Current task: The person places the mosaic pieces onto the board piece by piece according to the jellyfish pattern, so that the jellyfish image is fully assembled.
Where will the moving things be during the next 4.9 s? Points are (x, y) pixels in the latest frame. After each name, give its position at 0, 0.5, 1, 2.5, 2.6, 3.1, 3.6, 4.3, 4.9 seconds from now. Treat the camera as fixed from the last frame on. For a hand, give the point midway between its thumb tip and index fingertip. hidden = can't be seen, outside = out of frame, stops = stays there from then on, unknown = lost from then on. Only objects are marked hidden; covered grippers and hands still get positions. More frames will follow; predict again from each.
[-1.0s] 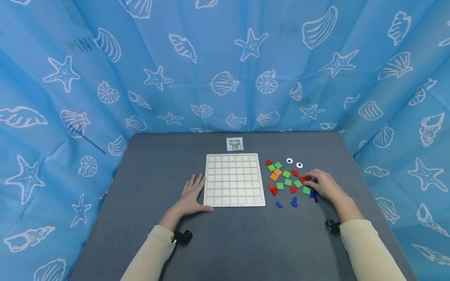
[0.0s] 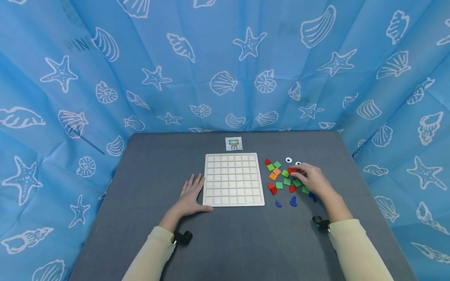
red quarter-circle tile: (291, 170) (275, 167) (258, 162) (245, 163) stops
right hand: (296, 172) (277, 168) (262, 164) (250, 163) (250, 163) (248, 163) (259, 158) (281, 164) (283, 164)

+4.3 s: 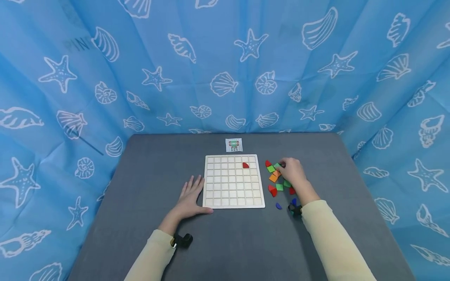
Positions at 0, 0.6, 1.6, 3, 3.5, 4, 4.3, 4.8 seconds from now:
green square tile: (277, 166) (277, 165) (252, 159) (239, 165) stops
right hand: (282, 166) (283, 166) (256, 160) (244, 162) (263, 162) (275, 166) stops

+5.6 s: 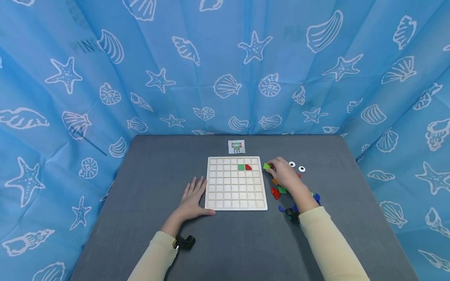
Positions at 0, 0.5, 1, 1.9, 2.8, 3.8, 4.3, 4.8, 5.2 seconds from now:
lime green square tile: (266, 166) (252, 163) (237, 163) (234, 167) stops
green square tile: (290, 186) (290, 186) (290, 186) (290, 186) (290, 186) (290, 186) (289, 186) (275, 176) (257, 167)
right hand: (271, 167) (257, 164) (242, 164) (236, 165) (266, 169) (295, 187) (294, 187) (279, 177) (261, 169)

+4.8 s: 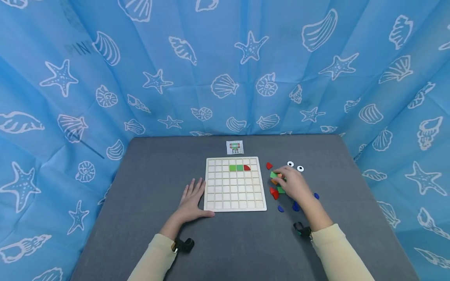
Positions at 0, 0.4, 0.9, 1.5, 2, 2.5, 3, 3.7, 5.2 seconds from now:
green square tile: (274, 176) (255, 168) (233, 164) (227, 169) stops
red quarter-circle tile: (269, 165) (269, 165) (269, 165) (269, 165) (269, 165) (269, 165) (269, 166) (269, 167) (242, 161)
right hand: (278, 177) (259, 169) (237, 165) (229, 169) (227, 168) (241, 164) (259, 165) (274, 167) (247, 162)

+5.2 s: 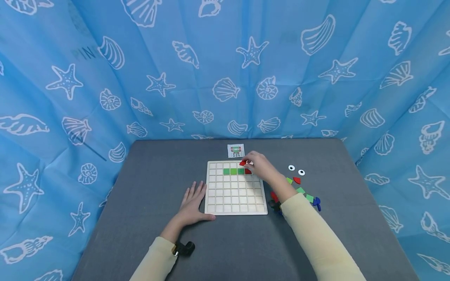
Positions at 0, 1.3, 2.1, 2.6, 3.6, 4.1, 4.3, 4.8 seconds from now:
red quarter-circle tile: (243, 162) (220, 171) stops
right hand: (248, 164) (224, 171) (224, 166) (234, 166) (274, 173) (285, 179) stops

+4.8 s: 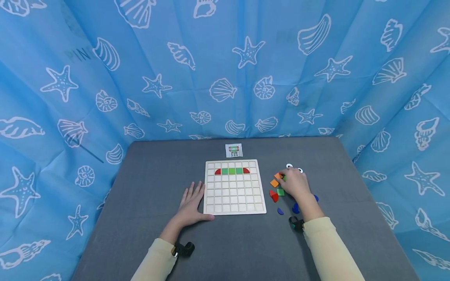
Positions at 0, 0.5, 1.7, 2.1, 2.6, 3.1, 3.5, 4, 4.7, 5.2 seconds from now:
orange square tile: (278, 176) (278, 175) (246, 173) stops
right hand: (283, 177) (282, 176) (251, 174) (251, 177) (251, 178) (250, 178) (255, 175) (272, 179) (274, 192) (277, 195)

